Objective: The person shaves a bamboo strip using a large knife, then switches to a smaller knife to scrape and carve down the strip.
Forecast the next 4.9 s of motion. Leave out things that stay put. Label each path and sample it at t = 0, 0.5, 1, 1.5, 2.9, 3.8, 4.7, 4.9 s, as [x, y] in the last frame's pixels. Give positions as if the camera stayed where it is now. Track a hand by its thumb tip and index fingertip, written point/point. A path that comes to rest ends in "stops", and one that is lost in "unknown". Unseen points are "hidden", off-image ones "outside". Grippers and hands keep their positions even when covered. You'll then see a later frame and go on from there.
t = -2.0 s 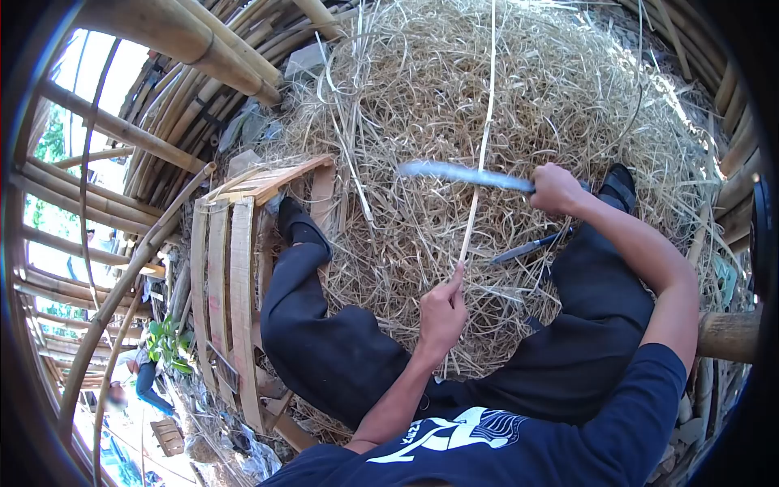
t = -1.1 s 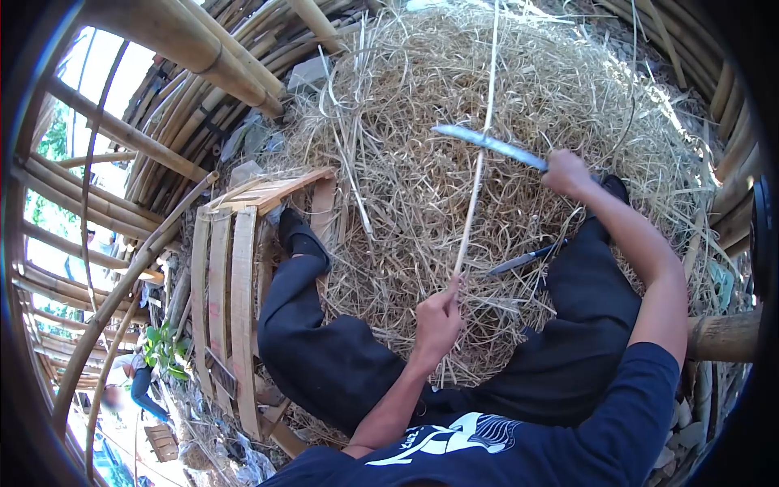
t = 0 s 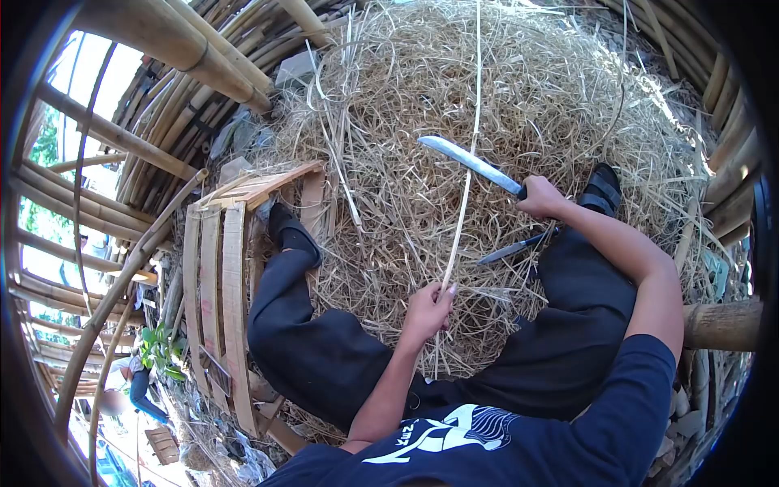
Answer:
large long-bladed knife with black handle: [484, 169] [492, 180] [494, 184] [496, 178] [424, 203] [455, 202] [431, 224] [424, 236]
long thin bamboo strip: [465, 197] [467, 201] [467, 201] [466, 196] [392, 237] [432, 249] [416, 247] [415, 246]
left hand: [453, 287]/[451, 285] [460, 295]/[448, 293] [462, 296]/[448, 292] [453, 282]/[449, 289] [391, 257]/[389, 261] [429, 265]/[443, 260] [415, 250]/[415, 257] [415, 247]/[418, 248]
right hand: [521, 204]/[531, 202] [522, 226]/[528, 220] [521, 237]/[529, 225] [527, 226]/[534, 222] [500, 238]/[512, 217] [502, 238]/[524, 213] [478, 251]/[505, 236] [476, 259]/[500, 241]

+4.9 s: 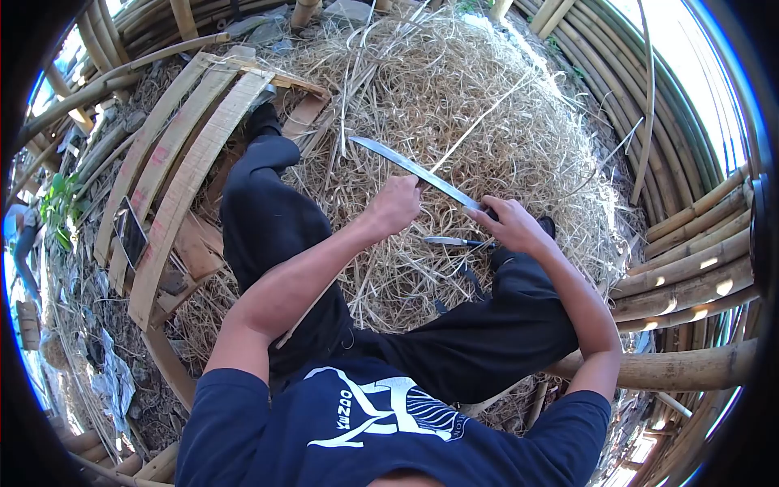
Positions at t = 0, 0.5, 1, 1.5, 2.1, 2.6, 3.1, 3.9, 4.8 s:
large long-bladed knife with black handle: [433, 180] [440, 175] [431, 171] [464, 152] [479, 149] [466, 161] [474, 167] [472, 160] [495, 154]
right hand: [472, 212]/[483, 213] [473, 203]/[483, 210] [470, 195]/[483, 211] [487, 185]/[495, 198] [508, 180]/[515, 202] [500, 193]/[505, 200] [505, 197]/[510, 208] [500, 192]/[511, 204] [520, 188]/[526, 205]

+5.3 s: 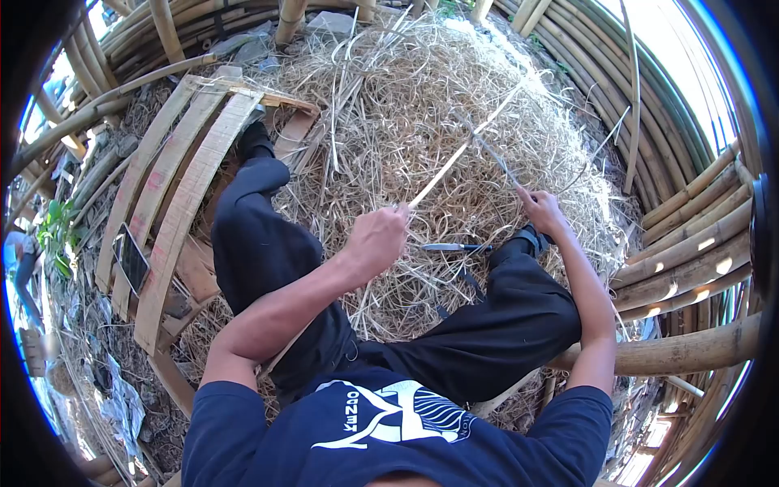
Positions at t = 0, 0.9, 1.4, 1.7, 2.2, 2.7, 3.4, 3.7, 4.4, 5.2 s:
large long-bladed knife with black handle: [497, 161] [461, 199] [473, 202] [478, 199] [471, 180] [473, 183] [455, 203] [478, 182] [478, 183] [453, 214]
long thin bamboo strip: [411, 205] [414, 237] [424, 247] [427, 242] [420, 231] [425, 226] [419, 231] stops
left hand: [404, 221]/[399, 217] [362, 304]/[362, 296] [391, 300]/[382, 311] [394, 284]/[397, 303] [392, 276]/[391, 297] [397, 276]/[393, 260] [397, 279]/[392, 268] [396, 281]/[398, 284] [395, 279]/[397, 287] [394, 284]/[394, 292]
right hand: [516, 188]/[525, 207] [490, 217]/[505, 219] [493, 219]/[515, 228] [495, 217]/[515, 228] [489, 208]/[503, 217] [492, 205]/[511, 218] [487, 215]/[503, 220] [499, 204]/[515, 213] [497, 205]/[516, 215] [485, 229]/[506, 229]

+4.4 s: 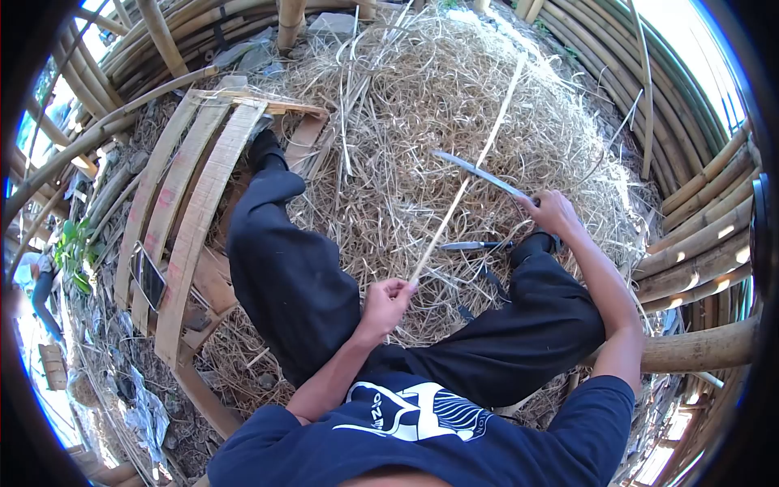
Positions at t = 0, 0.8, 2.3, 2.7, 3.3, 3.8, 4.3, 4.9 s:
large long-bladed knife with black handle: [494, 180] [471, 214] [432, 244] [440, 230] [435, 240] [446, 233] [527, 164] [481, 209]
right hand: [515, 202]/[534, 211] [504, 228]/[525, 226] [473, 256]/[493, 254] [480, 247]/[496, 242] [478, 252]/[491, 247] [486, 242]/[505, 235] [545, 197]/[559, 215] [513, 245]/[519, 235]

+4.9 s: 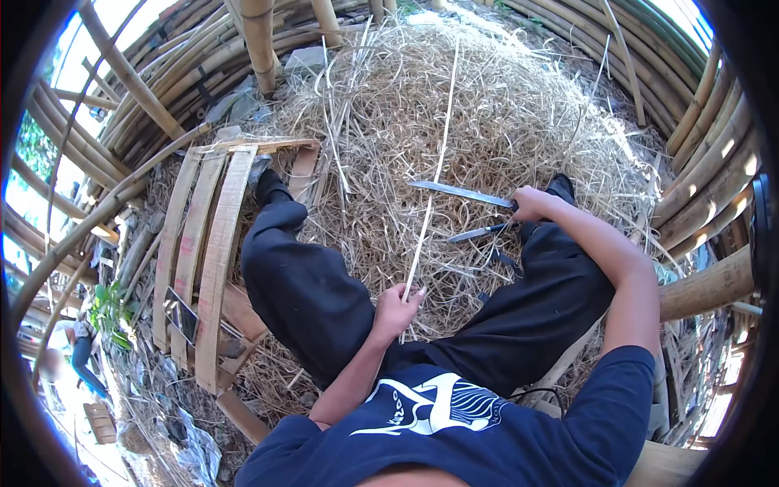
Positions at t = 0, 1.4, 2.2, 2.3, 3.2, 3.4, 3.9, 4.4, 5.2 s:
large long-bladed knife with black handle: [475, 195] [458, 195] [458, 194] [457, 195] [457, 114] [482, 87] [466, 156] [445, 161] [445, 161]
small knife with dark handle: [480, 231] [480, 231] [480, 231] [480, 231] [480, 231] [480, 231] [480, 231] [479, 237] [489, 249]
long thin bamboo strip: [424, 228] [422, 203] stops
left hand: [424, 290]/[416, 293] [322, 108]/[319, 102] [342, 158]/[344, 153] [328, 154]/[328, 146] [341, 226]/[337, 209] [344, 239]/[341, 221] [346, 235]/[342, 219] [343, 231]/[340, 218] [340, 229]/[341, 214]
right hand: [514, 221]/[518, 211] [498, 221]/[500, 216] [497, 220]/[496, 214] [497, 221]/[496, 216] [488, 157]/[496, 151] [497, 134]/[511, 138] [486, 210]/[496, 201] [500, 237]/[499, 232] [481, 257]/[487, 249]

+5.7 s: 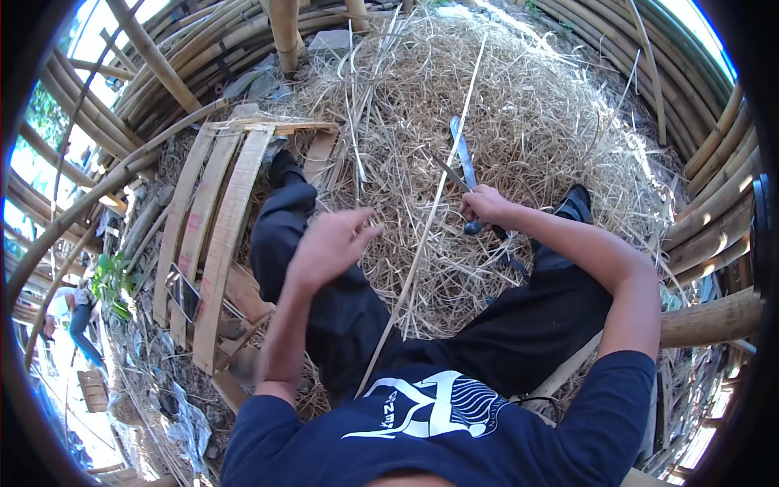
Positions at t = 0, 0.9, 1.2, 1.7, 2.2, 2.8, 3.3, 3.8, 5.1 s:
small knife with dark handle: [463, 185] [455, 153] [437, 168] [440, 149] [438, 164] [445, 152] [442, 166] [436, 169] [447, 136]
long thin bamboo strip: [427, 225] [426, 230] [421, 221] [411, 202] [427, 209] [424, 217] [421, 213] [419, 215] [432, 203]
left hand: [378, 234]/[372, 216] [407, 286]/[419, 287] [402, 265]/[413, 264] [395, 235]/[401, 241] [410, 258]/[419, 257] [411, 257]/[417, 252] [412, 254]/[407, 243] [409, 257]/[404, 239] [420, 255]/[418, 242]
right hand: [464, 203]/[465, 213] [438, 174]/[444, 185] [443, 170]/[456, 189] [451, 152]/[461, 167] [449, 166]/[459, 174] [455, 161]/[456, 170] [456, 171]/[451, 176] [452, 171]/[458, 184] [463, 146]/[474, 157]

